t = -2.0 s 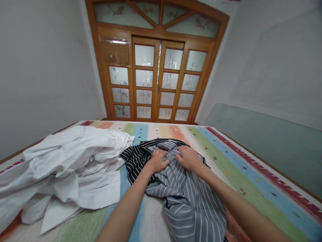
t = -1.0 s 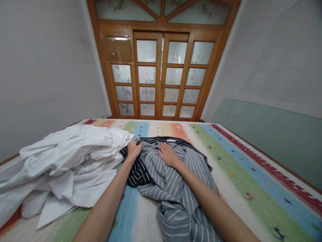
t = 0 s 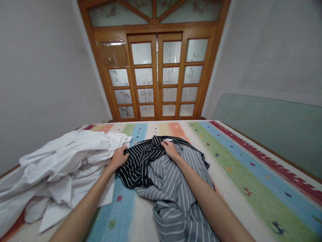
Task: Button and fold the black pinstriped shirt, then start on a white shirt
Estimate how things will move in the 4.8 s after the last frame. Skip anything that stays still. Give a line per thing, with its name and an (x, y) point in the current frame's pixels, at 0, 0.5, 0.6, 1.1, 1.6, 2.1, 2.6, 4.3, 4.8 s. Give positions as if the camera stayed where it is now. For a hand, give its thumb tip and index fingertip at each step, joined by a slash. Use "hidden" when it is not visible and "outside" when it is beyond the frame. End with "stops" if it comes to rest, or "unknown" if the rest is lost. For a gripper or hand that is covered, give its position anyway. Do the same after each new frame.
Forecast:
black pinstriped shirt: (167, 178) (167, 178) (168, 178) (162, 181) (158, 189) (160, 186) (158, 186) (154, 187) (150, 188)
left hand: (127, 153)/(129, 148) (126, 151)/(124, 151) (127, 150)/(124, 152) (101, 205)/(88, 208) (119, 211)/(120, 212) (124, 156)/(124, 152) (135, 176)/(139, 163) (97, 139)/(99, 142) (109, 139)/(105, 133)
right hand: (161, 142)/(160, 146) (168, 139)/(165, 143) (170, 138)/(166, 142) (165, 140)/(163, 144) (162, 141)/(161, 145) (161, 143)/(161, 146) (164, 141)/(163, 146) (164, 143)/(163, 147) (163, 145)/(162, 146)

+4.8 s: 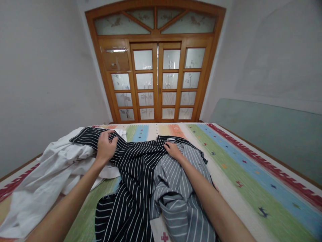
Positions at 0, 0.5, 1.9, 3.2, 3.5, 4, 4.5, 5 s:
black pinstriped shirt: (153, 183) (157, 176) (158, 175) (158, 176) (158, 176) (157, 176) (158, 171) (159, 171)
left hand: (117, 137)/(113, 132) (136, 151)/(133, 147) (142, 158)/(139, 149) unknown
right hand: (164, 145)/(163, 146) (165, 142)/(164, 143) (201, 150)/(202, 152) (172, 140)/(168, 136) (180, 149)/(178, 144) (179, 143)/(179, 139) (176, 143)/(184, 139) (191, 140)/(193, 143)

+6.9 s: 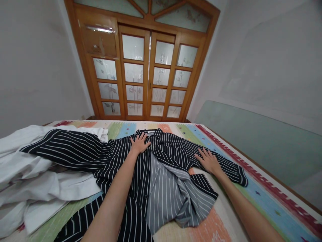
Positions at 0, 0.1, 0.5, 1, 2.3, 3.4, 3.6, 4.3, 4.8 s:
left hand: (150, 142)/(147, 134) (149, 141)/(145, 133) (140, 143)/(135, 139) (136, 148)/(129, 142) (147, 145)/(143, 140) (145, 142)/(143, 137) (144, 142)/(143, 138) (138, 154)/(135, 147) unknown

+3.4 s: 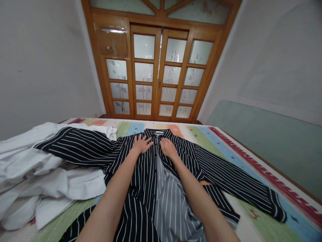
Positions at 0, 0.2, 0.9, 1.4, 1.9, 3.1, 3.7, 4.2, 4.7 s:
black pinstriped shirt: (155, 179) (154, 179) (152, 183) (155, 184) (153, 183) (154, 194) (152, 205) (153, 204) (152, 200)
left hand: (153, 143)/(151, 137) (152, 143)/(151, 138) (146, 155)/(143, 147) unknown
right hand: (161, 142)/(160, 141) (160, 143)/(160, 138) (165, 151)/(163, 148) (180, 168)/(175, 159) (175, 163)/(172, 154) (224, 211)/(211, 192) (239, 223)/(231, 218) (298, 220)/(292, 204) outside

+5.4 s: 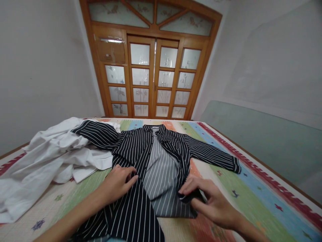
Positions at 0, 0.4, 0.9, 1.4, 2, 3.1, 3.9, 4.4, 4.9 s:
black pinstriped shirt: (150, 171) (153, 171) (153, 170) (152, 171) (151, 171) (153, 171) (151, 173) (152, 175) (152, 178)
left hand: (138, 176)/(138, 174) (164, 161)/(163, 150) (157, 153)/(163, 150) (145, 153)/(150, 153) (147, 157)/(152, 157) (141, 167)/(144, 161) (89, 208)/(92, 205) unknown
right hand: (191, 197)/(187, 198) outside (192, 236)/(175, 210) (197, 204)/(185, 176) (199, 186)/(190, 185) (213, 210)/(209, 199) (230, 198)/(230, 195) (239, 206)/(242, 199) (213, 217)/(198, 200)

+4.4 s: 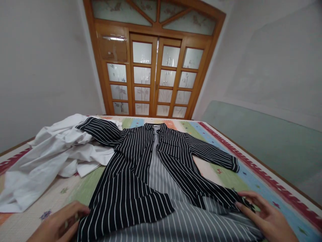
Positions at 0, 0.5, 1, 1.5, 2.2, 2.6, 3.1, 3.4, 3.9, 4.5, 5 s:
black pinstriped shirt: (153, 171) (154, 174) (154, 173) (155, 169) (154, 167) (154, 165) (153, 164) (154, 166) (154, 165) (154, 157) (153, 153)
right hand: (238, 202)/(241, 195) (213, 211)/(198, 196) (211, 204)/(208, 210) unknown

